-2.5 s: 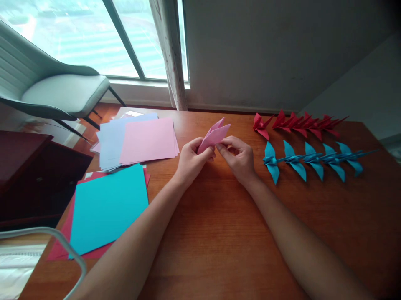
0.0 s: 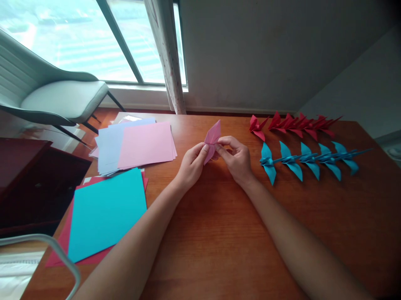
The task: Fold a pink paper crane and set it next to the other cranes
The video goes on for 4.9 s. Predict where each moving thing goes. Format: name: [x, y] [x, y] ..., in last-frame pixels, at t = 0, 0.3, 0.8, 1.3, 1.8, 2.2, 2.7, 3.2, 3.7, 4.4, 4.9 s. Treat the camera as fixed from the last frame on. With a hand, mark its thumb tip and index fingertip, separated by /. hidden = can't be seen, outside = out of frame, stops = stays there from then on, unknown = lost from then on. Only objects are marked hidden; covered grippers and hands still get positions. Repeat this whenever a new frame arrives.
left hand: [214, 145]/[217, 154] [217, 147]/[216, 153] [215, 146]/[216, 152] [216, 148]/[214, 153] [214, 147]/[214, 153] [218, 148]/[216, 150] [223, 157]/[217, 152] [224, 157]/[217, 154] [223, 153]/[218, 154] [216, 147]/[212, 151] [215, 147]/[209, 153]

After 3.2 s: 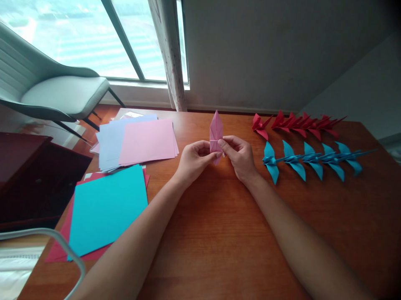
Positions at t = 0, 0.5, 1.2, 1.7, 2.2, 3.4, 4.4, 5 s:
left hand: [227, 155]/[220, 152] [226, 150]/[221, 151] [219, 145]/[215, 149] [219, 145]/[212, 150] [219, 144]/[216, 148] [210, 152]/[219, 144] [217, 145]/[219, 150] [217, 146]/[220, 150]

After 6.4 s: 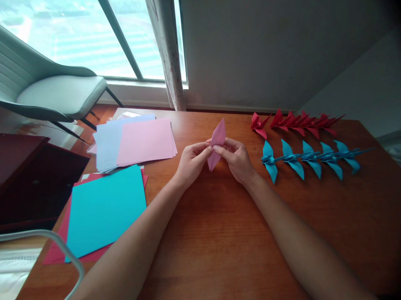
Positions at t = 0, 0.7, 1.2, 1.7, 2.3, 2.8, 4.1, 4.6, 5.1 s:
pink folded origami paper: [217, 144] [212, 153] [213, 154] [213, 151] [216, 150] [214, 148] [214, 147] [213, 147] [216, 149]
left hand: [218, 147]/[222, 152] [211, 144]/[218, 146] [216, 148]/[218, 149] [216, 145]/[218, 141] [219, 148]/[217, 148] [217, 146]/[217, 142] [212, 142]/[216, 140] [215, 147]/[215, 145] [209, 147]/[215, 141]
right hand: [213, 147]/[209, 143] [215, 147]/[207, 145] [216, 148]/[210, 134] [218, 141]/[217, 139] [218, 140]/[218, 139] [218, 140]/[216, 139] [218, 140]/[215, 139] [217, 141]/[217, 142] [220, 140]/[218, 142]

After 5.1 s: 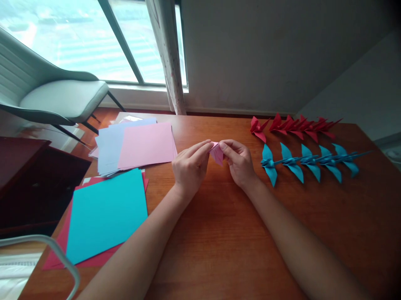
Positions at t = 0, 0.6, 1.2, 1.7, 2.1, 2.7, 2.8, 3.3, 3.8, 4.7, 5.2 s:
left hand: [209, 151]/[215, 145] [208, 153]/[216, 145] [209, 152]/[216, 145] [211, 153]/[217, 147] [211, 151]/[215, 146] [218, 150]/[216, 144] stops

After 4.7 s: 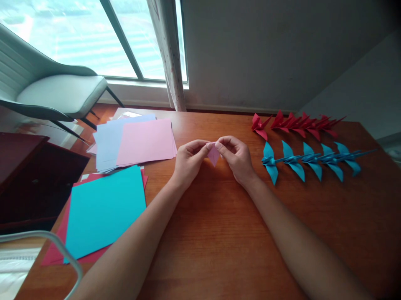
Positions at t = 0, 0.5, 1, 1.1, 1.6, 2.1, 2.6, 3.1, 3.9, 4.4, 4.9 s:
pink folded origami paper: [214, 153] [214, 155] [213, 147] [215, 144] [213, 142] [212, 142] [214, 143] [216, 144] [212, 145] [213, 147] [213, 149]
left hand: [215, 145]/[215, 146] [217, 146]/[218, 148] [214, 145]/[215, 144] [214, 146]/[215, 143] [213, 144]/[216, 140] [212, 145]/[215, 140] [214, 146]/[215, 143] [214, 146]/[214, 144] [211, 143]/[209, 145] [213, 144]/[210, 151] [214, 145]/[210, 154]

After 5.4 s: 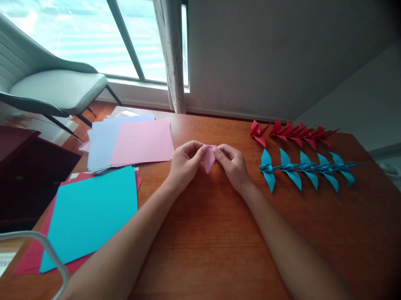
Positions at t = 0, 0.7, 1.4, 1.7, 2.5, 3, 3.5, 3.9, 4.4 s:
pink folded origami paper: [209, 157] [213, 156] [217, 152] [215, 151] [214, 154] [214, 157] [214, 155] [213, 157] [215, 152]
left hand: [212, 147]/[208, 153] [217, 152]/[210, 162] [225, 162]/[216, 164] [226, 161]/[217, 165] [225, 163]/[219, 168] [222, 155]/[218, 167] [220, 154]/[219, 164] [217, 150]/[217, 166] [213, 149]/[217, 161]
right hand: [213, 150]/[213, 159] [216, 146]/[218, 157] [222, 143]/[222, 154] [218, 144]/[218, 155] [219, 147]/[216, 153] [219, 148]/[217, 154] [218, 147]/[216, 152] [217, 146]/[214, 145] [224, 141]/[218, 144]

